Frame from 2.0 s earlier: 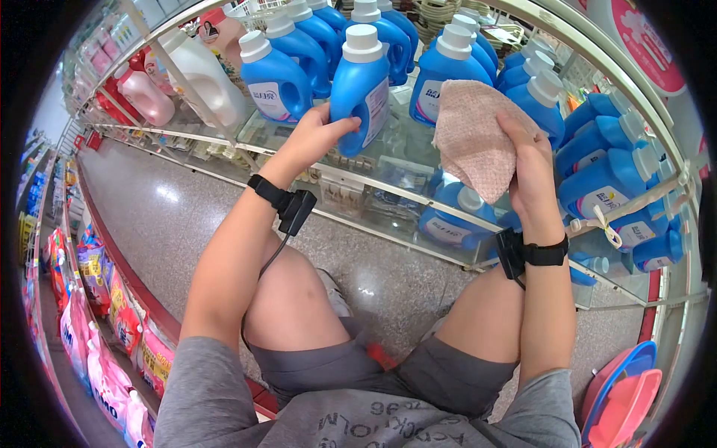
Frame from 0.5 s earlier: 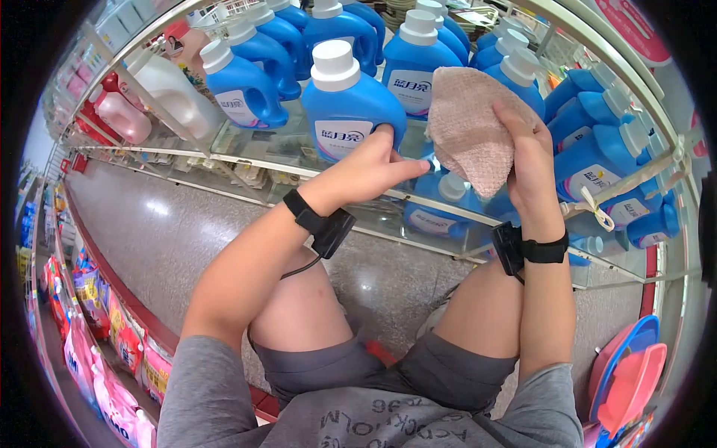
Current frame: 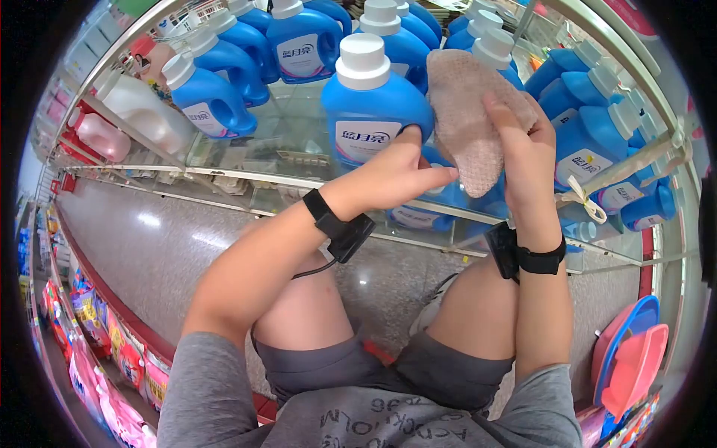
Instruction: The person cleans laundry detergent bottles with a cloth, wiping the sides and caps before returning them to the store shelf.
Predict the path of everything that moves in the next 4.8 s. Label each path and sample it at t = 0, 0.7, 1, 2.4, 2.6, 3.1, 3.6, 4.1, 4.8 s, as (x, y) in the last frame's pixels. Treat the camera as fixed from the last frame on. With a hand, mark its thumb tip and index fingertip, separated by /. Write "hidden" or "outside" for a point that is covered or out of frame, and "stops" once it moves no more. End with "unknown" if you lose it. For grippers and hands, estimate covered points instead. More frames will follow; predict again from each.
blue detergent bottle with white cap: (373, 110) (426, 122) (402, 130) (409, 120) (416, 120) (418, 114) (422, 113) stops
pinkish-beige cleaning cloth: (470, 118) (491, 129) (488, 112) (459, 93) (464, 95) (459, 110) (460, 122) (456, 133) (460, 153)
left hand: (454, 175)/(424, 151) (409, 195)/(415, 185) (357, 150)/(359, 133) (407, 189)/(388, 139) (407, 190)/(393, 132) (420, 186)/(388, 102) (428, 186)/(389, 103) (424, 185)/(396, 103) (431, 185)/(395, 100)
right hand: (489, 100)/(485, 95) (508, 93)/(503, 85) (510, 82)/(513, 71) (432, 112)/(435, 90) (439, 106)/(435, 94) (452, 117)/(440, 133) (453, 144)/(455, 153) (451, 154)/(458, 157) (459, 144)/(469, 156)

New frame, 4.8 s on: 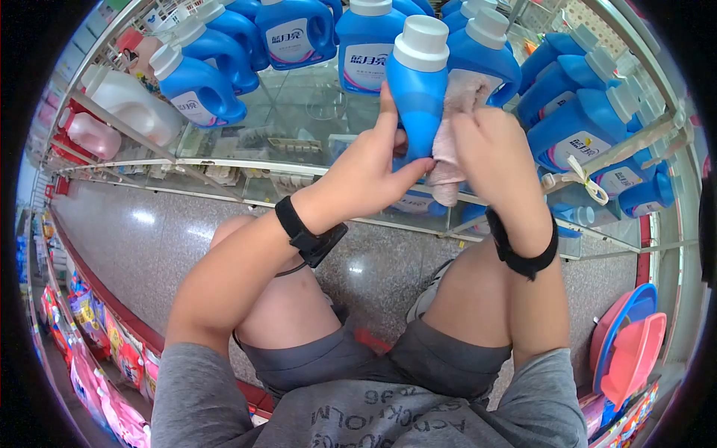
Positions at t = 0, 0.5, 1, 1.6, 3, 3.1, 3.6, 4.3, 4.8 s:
blue detergent bottle with white cap: (418, 91) (419, 90) (403, 82) (402, 96) (417, 91) (415, 92) (379, 104) (361, 111) (361, 110)
pinkish-beige cleaning cloth: (456, 132) (463, 120) (440, 88) (425, 87) (457, 116) (455, 116) (447, 104) (420, 144) (419, 149)
left hand: (426, 166)/(387, 79) (427, 165)/(380, 77) (417, 167)/(388, 80) (418, 167)/(381, 76) (421, 168)/(378, 74) (412, 167)/(377, 75) (340, 131)/(334, 81) (321, 101)/(317, 88) (320, 98)/(322, 72)
right hand: (454, 122)/(465, 135) (466, 97)/(465, 113) (431, 138)/(434, 113) (422, 114)/(425, 101) (461, 93)/(460, 116) (461, 93)/(458, 113) (452, 78)/(442, 84) (412, 117)/(401, 124) (408, 118)/(399, 119)

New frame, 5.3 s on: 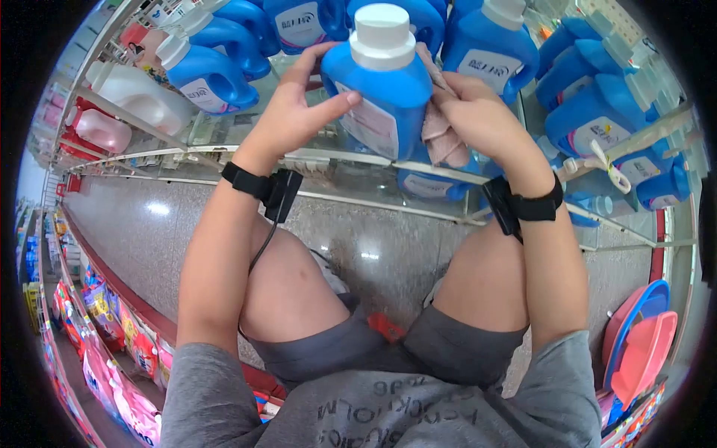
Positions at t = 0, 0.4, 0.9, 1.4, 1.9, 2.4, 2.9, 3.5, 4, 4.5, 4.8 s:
blue detergent bottle with white cap: (379, 90) (381, 91) (383, 89) (384, 88) (384, 89) (390, 84) (392, 82) (406, 81) (407, 84) (405, 80) (403, 78)
pinkish-beige cleaning cloth: (440, 121) (445, 95) (447, 62) (446, 54) (443, 56) (444, 54) (444, 53) (449, 48) (450, 53) (446, 46) (446, 46)
left hand: (358, 100)/(342, 48) (360, 102)/(341, 49) (366, 106)/(344, 53) (385, 116)/(354, 67) (392, 120)/(353, 71) (407, 120)/(346, 75) (402, 123)/(352, 77) (431, 170)/(380, 85) (401, 131)/(382, 33) (423, 135)/(395, 31) (428, 122)/(385, 29)
right hand: (432, 93)/(426, 101) (443, 73)/(435, 81) (445, 53)/(435, 49) (439, 59)/(431, 43) (438, 63)/(433, 51) (443, 69)/(437, 60) (441, 75)/(436, 59) (416, 70)/(441, 43) (406, 87)/(441, 37) (403, 92)/(436, 35) (404, 88)/(438, 41)

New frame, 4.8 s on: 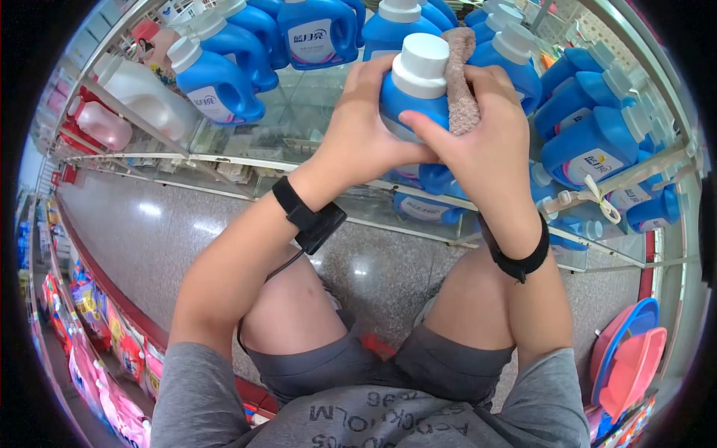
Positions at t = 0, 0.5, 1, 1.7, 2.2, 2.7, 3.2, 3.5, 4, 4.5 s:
blue detergent bottle with white cap: (416, 109) (411, 110) (418, 104) (417, 101) (419, 109) (407, 113) (393, 110) (376, 109) (379, 108) (394, 112)
pinkish-beige cleaning cloth: (460, 82) (461, 85) (466, 86) (466, 85) (499, 123) (492, 116) (452, 155) (415, 170) (447, 139) (469, 111)
left hand: (435, 153)/(402, 58) (424, 132)/(395, 51) (441, 136)/(407, 68) (446, 129)/(403, 91) (426, 140)/(401, 76) (385, 136)/(376, 74) (357, 109)/(348, 75) (349, 100)/(351, 79) (398, 144)/(354, 57) (367, 147)/(376, 64)
right hand: (417, 120)/(453, 76) (422, 118)/(458, 81) (442, 113)/(460, 76) (443, 103)/(460, 82) (512, 101)/(496, 83) (500, 105)/(491, 89) (446, 128)/(445, 121) (408, 151)/(413, 141) (449, 115)/(449, 108) (471, 89)/(467, 80)

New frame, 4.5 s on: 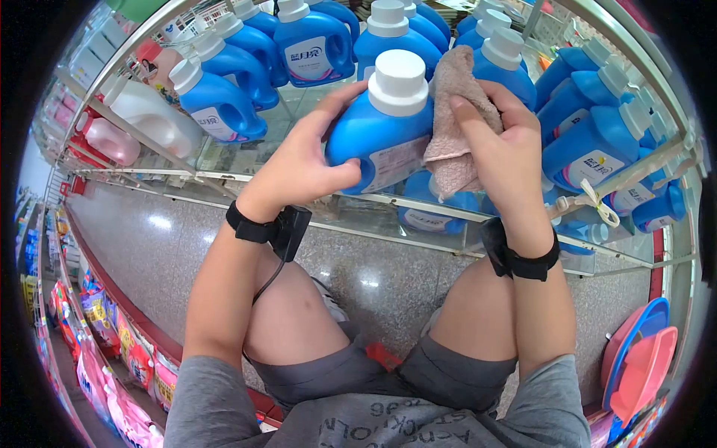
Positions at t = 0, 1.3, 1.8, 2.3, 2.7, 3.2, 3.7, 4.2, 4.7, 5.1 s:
blue detergent bottle with white cap: (383, 129) (392, 142) (388, 129) (394, 128) (405, 141) (394, 159) (395, 164) (389, 181) (391, 179) (382, 176)
pinkish-beige cleaning cloth: (457, 123) (466, 138) (455, 131) (465, 93) (438, 83) (428, 121) (425, 126) (418, 134) (432, 148) (425, 139)
left hand: (358, 164)/(364, 82) (358, 174)/(387, 99) (378, 164)/(370, 89) (401, 172)/(376, 92) (409, 188)/(393, 106) (408, 190)/(399, 118) (408, 193)/(401, 123) (413, 192)/(412, 122) (413, 193)/(427, 121) (404, 193)/(406, 123)
right hand: (457, 101)/(454, 91) (462, 108)/(456, 96) (453, 105)/(452, 96) (475, 87)/(468, 71) (456, 117)/(456, 79) (425, 141)/(428, 94) (433, 146)/(430, 107) (441, 163)/(420, 135) (442, 111)/(463, 67) (425, 146)/(467, 119)

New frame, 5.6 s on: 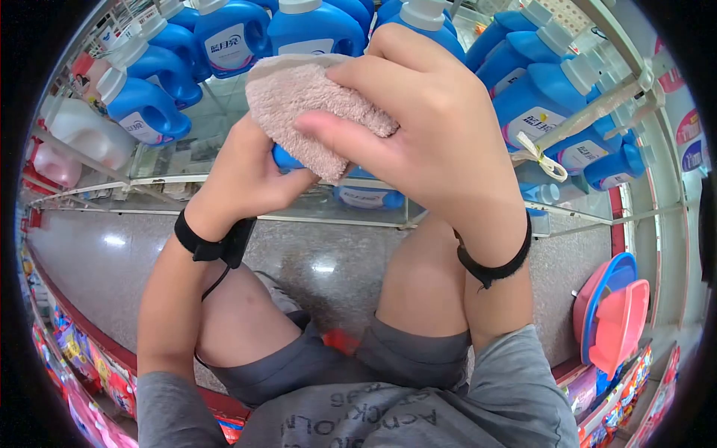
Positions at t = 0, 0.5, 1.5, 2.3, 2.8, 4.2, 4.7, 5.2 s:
blue detergent bottle with white cap: (288, 155) (294, 140) (305, 111) (295, 132) (308, 112) (301, 132) (321, 115) (310, 107)
pinkish-beige cleaning cloth: (308, 110) (297, 113) (384, 19) (320, 99) (347, 42) (315, 89) (355, 34) (403, 31)
left hand: (318, 165)/(323, 99) (311, 165)/(324, 104) (309, 155)/(298, 72) (311, 153)/(299, 76) (313, 153)/(301, 75) (313, 161)/(304, 81) (316, 155)/(307, 76) (310, 149)/(300, 71)
right hand: (325, 129)/(363, 102) (345, 145)/(334, 95) (448, 31)/(428, 23) (322, 94)/(350, 61) (377, 46)/(372, 54) (308, 83)/(347, 65) (369, 38)/(392, 44) (444, 29)/(405, 17)

